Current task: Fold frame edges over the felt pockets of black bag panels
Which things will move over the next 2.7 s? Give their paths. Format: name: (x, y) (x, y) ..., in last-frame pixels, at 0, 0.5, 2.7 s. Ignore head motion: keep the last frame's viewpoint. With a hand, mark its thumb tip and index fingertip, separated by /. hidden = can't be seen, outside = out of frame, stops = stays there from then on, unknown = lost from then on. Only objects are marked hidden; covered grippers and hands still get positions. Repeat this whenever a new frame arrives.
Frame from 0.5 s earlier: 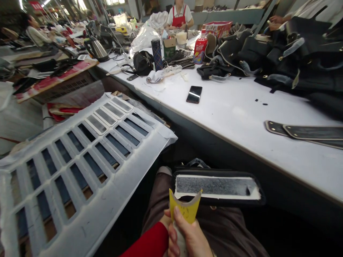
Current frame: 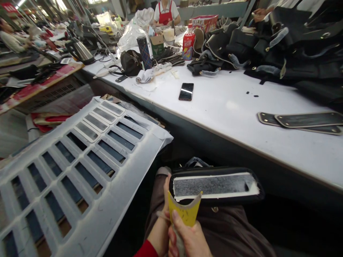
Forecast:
yellow notched scraper tool: (183, 221) (185, 221) (337, 152)
right hand: (174, 209)/(164, 218) (176, 209)/(165, 225) unknown

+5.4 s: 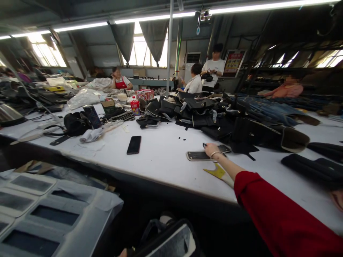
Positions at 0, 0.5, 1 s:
black bag with grey felt base: hidden outside (153, 254)
long black studded panel: (219, 148) (182, 165) outside
right hand: (204, 145)/(207, 146) (200, 157)/(196, 156) (193, 249)/(192, 250)

